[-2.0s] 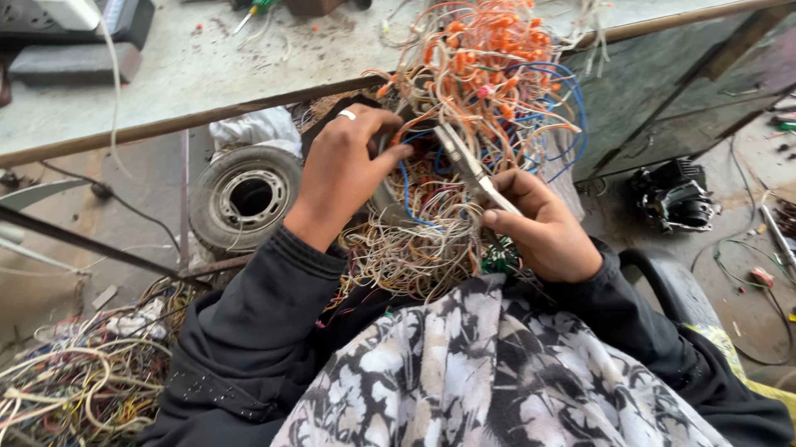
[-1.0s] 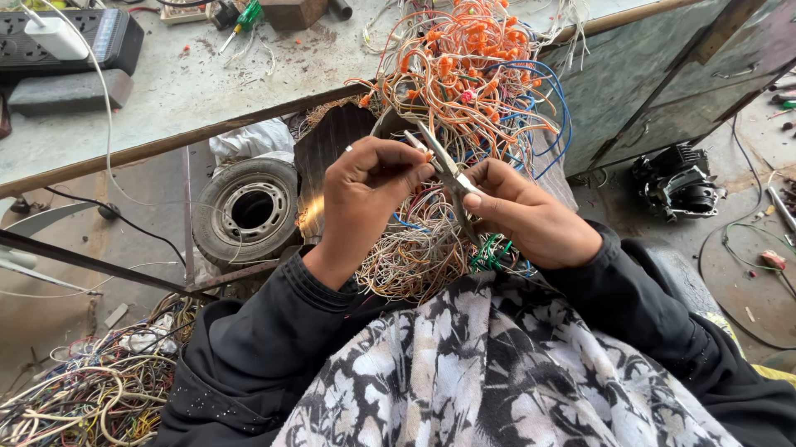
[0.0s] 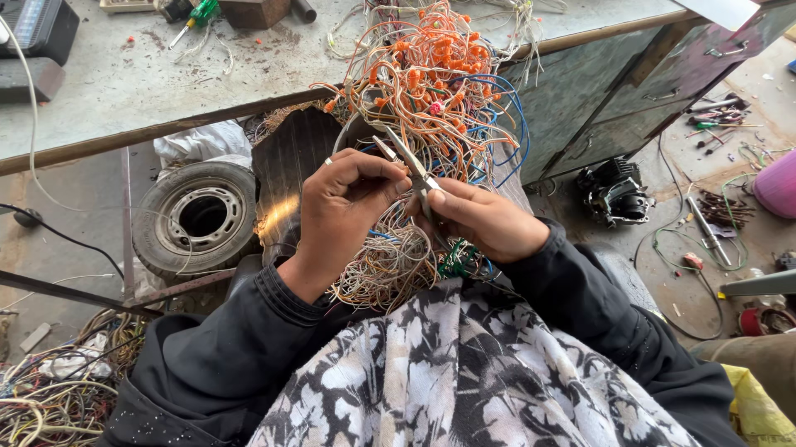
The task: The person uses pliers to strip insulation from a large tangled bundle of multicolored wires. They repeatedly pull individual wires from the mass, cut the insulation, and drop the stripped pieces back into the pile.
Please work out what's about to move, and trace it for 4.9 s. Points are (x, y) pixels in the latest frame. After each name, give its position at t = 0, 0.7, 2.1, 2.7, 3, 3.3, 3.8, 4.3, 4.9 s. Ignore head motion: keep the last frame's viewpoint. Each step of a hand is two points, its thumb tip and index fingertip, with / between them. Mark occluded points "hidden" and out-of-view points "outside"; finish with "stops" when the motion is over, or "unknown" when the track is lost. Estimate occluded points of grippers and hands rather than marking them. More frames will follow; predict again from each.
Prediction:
metal needle-nose pliers: (422, 183) (429, 175) (436, 183) (444, 184) (443, 183) (442, 188) (444, 189) (441, 188) (472, 167)
tangled bundle of orange and white wires: (429, 78) (430, 78) (475, 66) (462, 67) (460, 67) (450, 73) (445, 73) (437, 75) (431, 75)
left hand: (405, 185)/(401, 175) (380, 162)/(377, 150) (416, 96)/(410, 78) (421, 150)/(423, 134) (426, 182)/(424, 163) (426, 191)/(421, 172) (425, 193)/(423, 175) (418, 186)/(416, 167) (341, 116)/(346, 102)
right hand: (437, 191)/(417, 200) (427, 201)/(426, 192) (455, 212)/(443, 203) (464, 208)/(441, 190) (465, 207)/(443, 195) (456, 213)/(435, 205) (453, 210)/(434, 203) (437, 218)/(431, 218) (490, 191)/(477, 179)

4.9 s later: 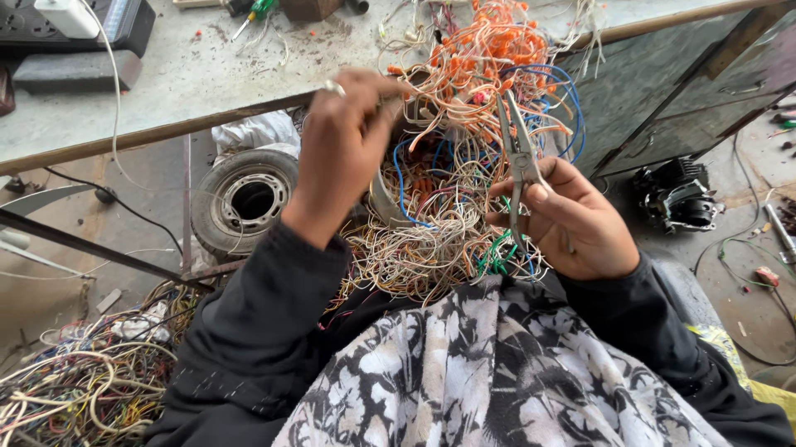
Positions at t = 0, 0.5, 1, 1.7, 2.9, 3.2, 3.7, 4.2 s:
metal needle-nose pliers: (522, 165) (497, 188) (480, 183) (483, 183) stops
left hand: (393, 111)/(399, 98) (422, 111)/(420, 96) (448, 155)/(447, 142) (460, 179)/(455, 165) (466, 185)/(462, 173) stops
right hand: (540, 191)/(527, 178) (520, 214)/(503, 199) (495, 207)/(479, 193) (494, 202)/(481, 184) (484, 213)/(470, 217) (489, 210)/(468, 213) (493, 211)/(478, 196) (496, 208)/(483, 200)

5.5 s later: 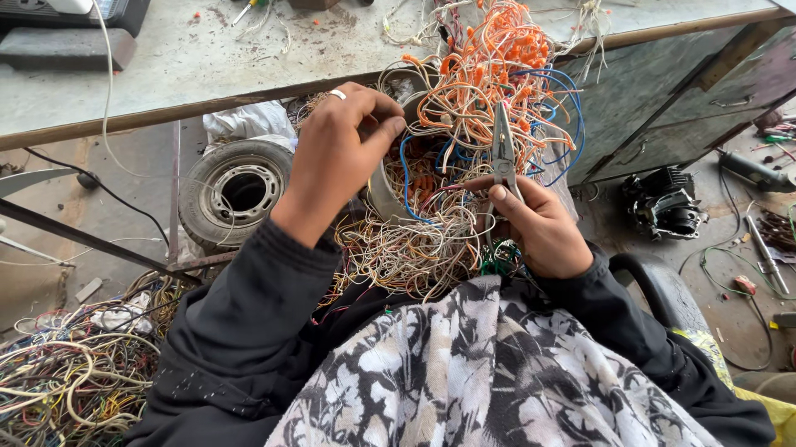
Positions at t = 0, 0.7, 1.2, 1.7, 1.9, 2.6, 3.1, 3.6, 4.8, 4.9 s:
metal needle-nose pliers: (504, 170) (504, 181) (488, 196) (491, 196) (492, 194) (494, 197) (484, 187) (480, 192) (491, 184) (494, 188)
tangled bundle of orange and white wires: (483, 75) (497, 64) (495, 70) (502, 69) (504, 67) (505, 72) (500, 71) stops
left hand: (401, 124)/(395, 117) (415, 110)/(407, 101) (474, 184)/(469, 169) (486, 206)/(481, 190) (487, 206)/(481, 193) (489, 209)/(482, 197) (474, 188)/(464, 179) (471, 186)/(458, 179) (476, 193)/(469, 179) (473, 189)/(470, 174)
right hand: (499, 192)/(474, 185) (503, 204)/(477, 178) (489, 221)/(465, 198) (485, 227)/(472, 214) (488, 224)/(471, 209) (478, 227)/(475, 215) (495, 240)/(483, 194) (487, 231)/(482, 202) (505, 202)/(481, 200) (502, 208)/(480, 198)

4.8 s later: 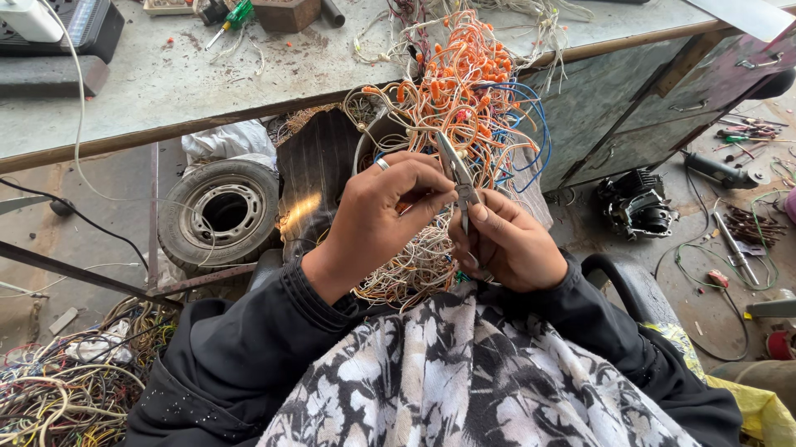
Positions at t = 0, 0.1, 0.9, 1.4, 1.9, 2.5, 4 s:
metal needle-nose pliers: (465, 191) (469, 195) (472, 198) (476, 182) (480, 187) (482, 187) (468, 198)
left hand: (449, 200)/(442, 187) (446, 197)/(443, 182) (451, 203)/(449, 189) (440, 196)/(445, 187) (434, 196)/(430, 192) (385, 123)/(380, 96) (403, 143)/(404, 117)
right hand: (479, 208)/(457, 207) (476, 214)/(456, 205) (480, 215)/(468, 221) (491, 202)/(472, 197) (485, 208)/(476, 206) (488, 210)/(480, 217) (477, 220)/(470, 223)

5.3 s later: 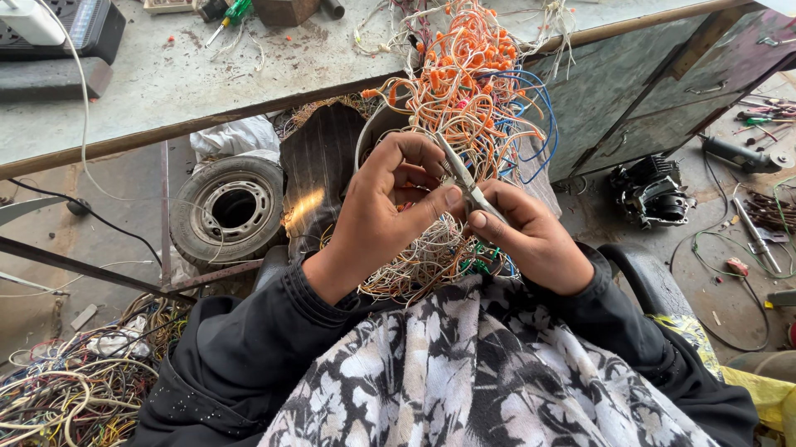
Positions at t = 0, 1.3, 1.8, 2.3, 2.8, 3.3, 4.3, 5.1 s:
metal needle-nose pliers: (470, 190) (469, 194) (459, 203) (475, 188) (469, 193) (467, 194) (471, 193) (489, 174)
left hand: (451, 195)/(437, 158) (423, 183)/(439, 122) (429, 203)/(450, 128) (442, 187)/(420, 148) (441, 186)/(436, 169) (442, 194)/(441, 179) (448, 199)/(448, 180) (424, 173)/(421, 160)
right hand: (473, 217)/(460, 215) (476, 215)/(470, 225) (470, 235)/(471, 232) (478, 212)/(474, 210) (473, 215)/(462, 214) (477, 215)/(451, 205) (495, 204)/(474, 210) (497, 193)/(488, 195)

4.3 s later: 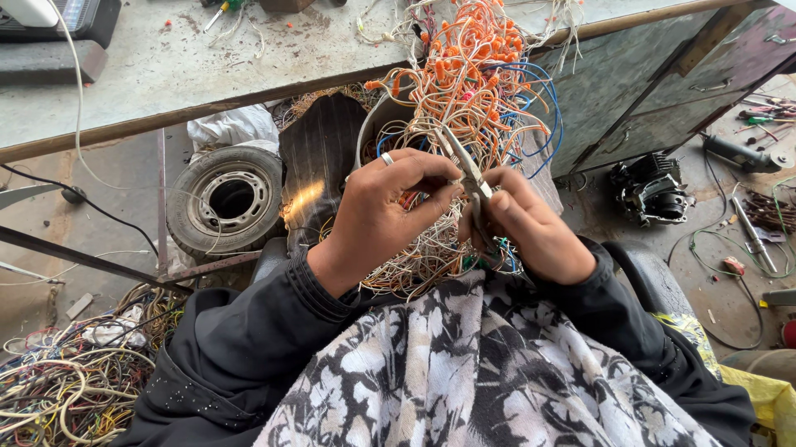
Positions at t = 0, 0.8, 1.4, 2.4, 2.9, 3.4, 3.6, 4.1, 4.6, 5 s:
metal needle-nose pliers: (476, 186) (494, 166) (510, 159) (463, 187) (452, 166) (453, 161) (455, 167) (458, 174) (466, 175) (512, 159)
tangled bundle of orange and white wires: (470, 75) (478, 77) (471, 77) (486, 74) (486, 75) (480, 74) (472, 72) (470, 71) (468, 71) (457, 77)
left hand: (454, 191)/(454, 171) (430, 164)/(426, 151) (398, 167)/(401, 147) (430, 130)/(428, 112) (430, 159)/(437, 136) (426, 159)/(437, 143) (428, 162)/(439, 147) (429, 173)/(443, 154) (437, 169)/(444, 151) (397, 145)/(397, 136)
right hand: (501, 197)/(479, 204) (502, 186)/(493, 189) (528, 180)/(519, 176) (484, 199)/(465, 196) (475, 179)/(452, 177) (476, 167)/(458, 171) (467, 183)/(447, 186) (470, 190)/(451, 202) (456, 200)/(460, 211) (503, 183)/(480, 179)

